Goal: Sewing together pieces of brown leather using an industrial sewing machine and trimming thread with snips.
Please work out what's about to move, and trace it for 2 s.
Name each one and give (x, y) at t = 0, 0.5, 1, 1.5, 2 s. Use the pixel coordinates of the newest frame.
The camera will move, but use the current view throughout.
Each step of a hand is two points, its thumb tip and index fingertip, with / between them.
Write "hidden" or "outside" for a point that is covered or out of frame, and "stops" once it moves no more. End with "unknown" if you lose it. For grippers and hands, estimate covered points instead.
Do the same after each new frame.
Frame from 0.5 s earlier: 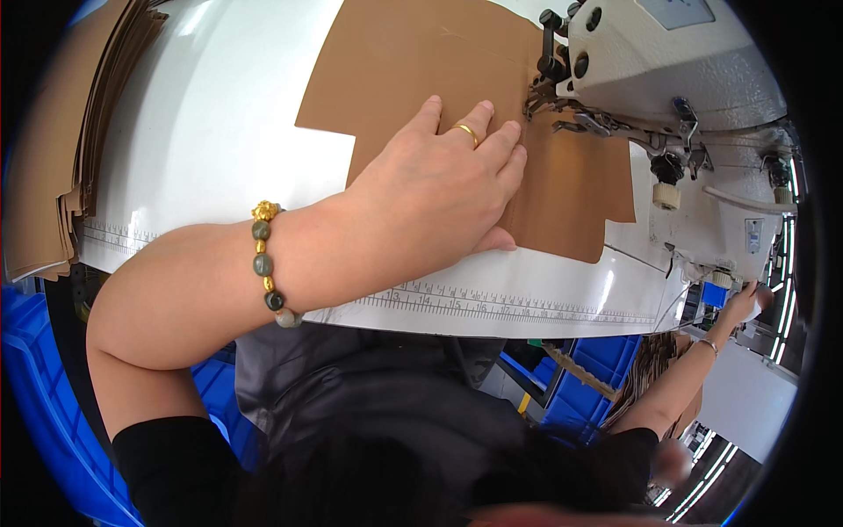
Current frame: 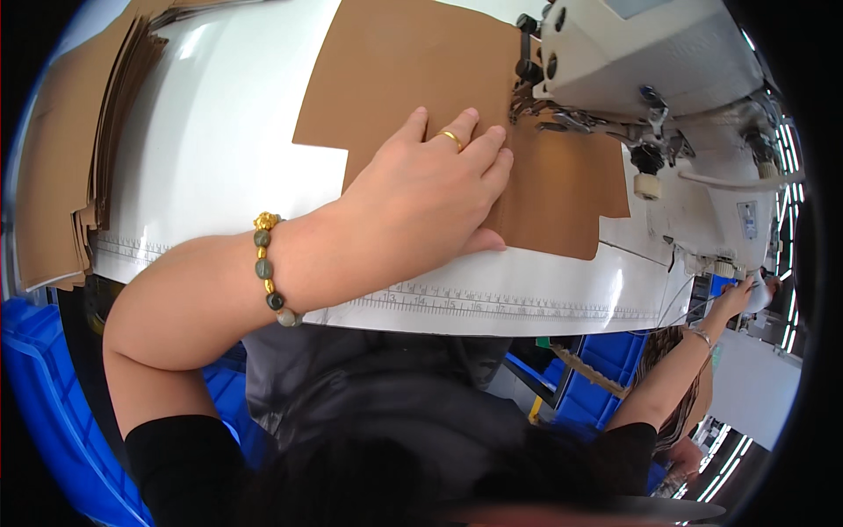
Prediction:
brown leather panel: (468, 121) (494, 134) (490, 136) (489, 139) (496, 145)
metal thread snips: hidden (577, 233) (508, 193) (525, 180) (522, 185)
right hand: (748, 275)/(740, 273) (562, 207)/(571, 162) (517, 178)/(511, 133) (522, 176)/(537, 156) (527, 181)/(545, 165)

